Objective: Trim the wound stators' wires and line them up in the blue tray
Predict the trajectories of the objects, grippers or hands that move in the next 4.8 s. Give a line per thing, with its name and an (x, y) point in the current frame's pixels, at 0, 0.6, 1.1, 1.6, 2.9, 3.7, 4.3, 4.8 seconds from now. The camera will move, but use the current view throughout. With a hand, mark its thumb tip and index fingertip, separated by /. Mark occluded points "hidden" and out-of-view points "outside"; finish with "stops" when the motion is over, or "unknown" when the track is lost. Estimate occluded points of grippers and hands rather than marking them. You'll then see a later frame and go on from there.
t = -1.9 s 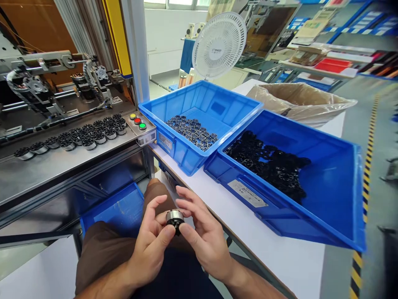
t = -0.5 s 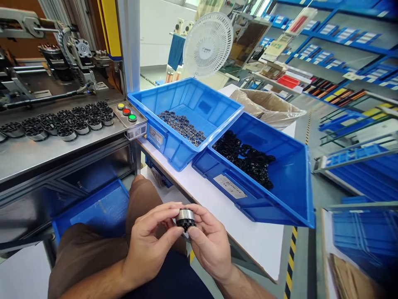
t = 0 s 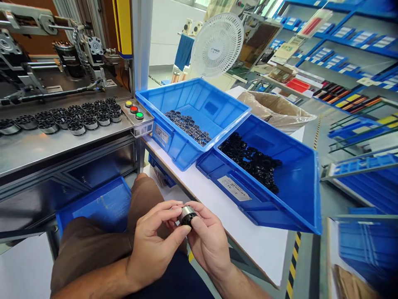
silver stator core: (187, 214) (182, 216) (226, 187) (209, 195) (153, 255) outside hidden hidden
black plastic stator cap: (189, 220) (185, 219) hidden hidden (154, 242) (55, 297) hidden hidden
left hand: (184, 226)/(184, 212) (186, 225)/(185, 204) (176, 210)/(166, 186) (177, 212)/(169, 190) (146, 266)/(160, 233) outside/(48, 256) unknown
right hand: (193, 217)/(186, 205) (188, 213)/(176, 207) (214, 195)/(223, 182) (204, 202)/(205, 191) (170, 270)/(164, 234) (86, 289)/outside unknown

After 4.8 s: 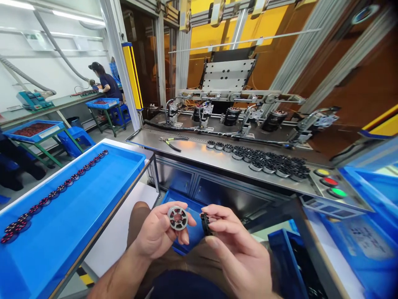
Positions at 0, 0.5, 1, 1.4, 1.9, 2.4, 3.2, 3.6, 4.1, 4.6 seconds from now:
silver stator core: (178, 218) (176, 217) (180, 217) (180, 219) (182, 222) (182, 223) (182, 220) (184, 218) (187, 216) (190, 217)
left hand: (167, 217)/(186, 206) (166, 213)/(186, 205) (170, 213)/(188, 205) (171, 218)/(188, 205) (173, 225)/(187, 207) (175, 231)/(187, 209) (176, 225)/(187, 207) (177, 222)/(189, 207) (188, 229)/(190, 205) (195, 234)/(193, 204)
right hand: (209, 234)/(209, 230) (203, 233)/(203, 229) (204, 233)/(205, 228) (203, 233)/(205, 229) (203, 235)/(206, 231) (201, 233)/(204, 230) (200, 230)/(204, 225) (202, 228)/(205, 224) (200, 231)/(204, 223) (200, 231)/(203, 223)

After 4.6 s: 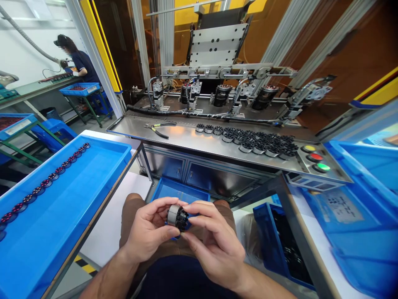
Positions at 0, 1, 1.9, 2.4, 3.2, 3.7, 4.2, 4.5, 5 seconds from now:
black plastic stator cap: (183, 219) (196, 218) (192, 218) (193, 220) (205, 212) stops
left hand: (180, 233)/(177, 201) (162, 211)/(179, 200) (184, 233)/(181, 204) (177, 224)/(179, 203) (165, 209)/(178, 199) (162, 208)/(178, 200) (160, 206)/(178, 203) (160, 203)/(180, 203) (160, 202)/(184, 206)
right hand: (185, 229)/(188, 222) (196, 225)/(200, 208) (188, 228)/(194, 208) (188, 231)/(196, 211) (199, 221)/(207, 203) (199, 222)/(203, 203) stops

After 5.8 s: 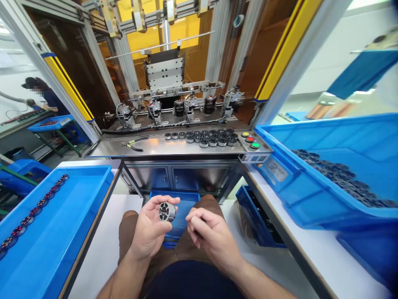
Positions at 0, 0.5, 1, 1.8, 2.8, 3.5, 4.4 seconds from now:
silver stator core: (167, 212) (157, 243) (147, 227) (152, 213) (163, 200) (161, 199) hidden
black plastic stator cap: (181, 226) (189, 244) (187, 235) (189, 231) (191, 224) (193, 226) (342, 272)
left hand: (170, 226)/(166, 200) (168, 243)/(164, 217) (168, 236)/(168, 212) (171, 230)/(172, 210) (174, 231)/(177, 212) (175, 232)/(174, 213) unknown
right hand: (190, 216)/(185, 218) (171, 242)/(167, 234) (173, 236)/(170, 234) (171, 234)/(173, 235) (176, 233)/(177, 231) (175, 230)/(177, 233) (305, 245)/(304, 260)

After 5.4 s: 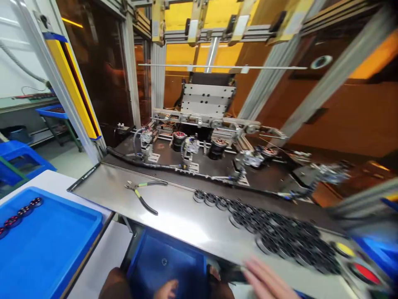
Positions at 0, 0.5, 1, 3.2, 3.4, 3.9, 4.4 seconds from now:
green and black wire cutters: (139, 190) (134, 191) (129, 173) (164, 104) (174, 120) (176, 122) (199, 93)
right hand: (192, 271)/(194, 238) (145, 216)/(143, 191) (125, 182)/(128, 192) (157, 109)/(156, 118) (168, 121)/(167, 129) (171, 123)/(169, 130) (195, 110)/(187, 114)

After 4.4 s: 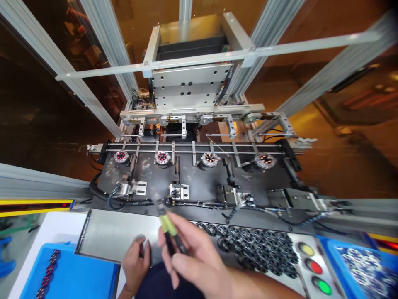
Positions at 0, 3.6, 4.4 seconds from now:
green and black wire cutters: (168, 226) (182, 252) (166, 237)
left hand: (147, 243)/(144, 240) (151, 240)/(148, 234) (121, 251)/(125, 254)
right hand: (168, 244)/(161, 214) (198, 293)/(181, 256) (182, 260)/(173, 238)

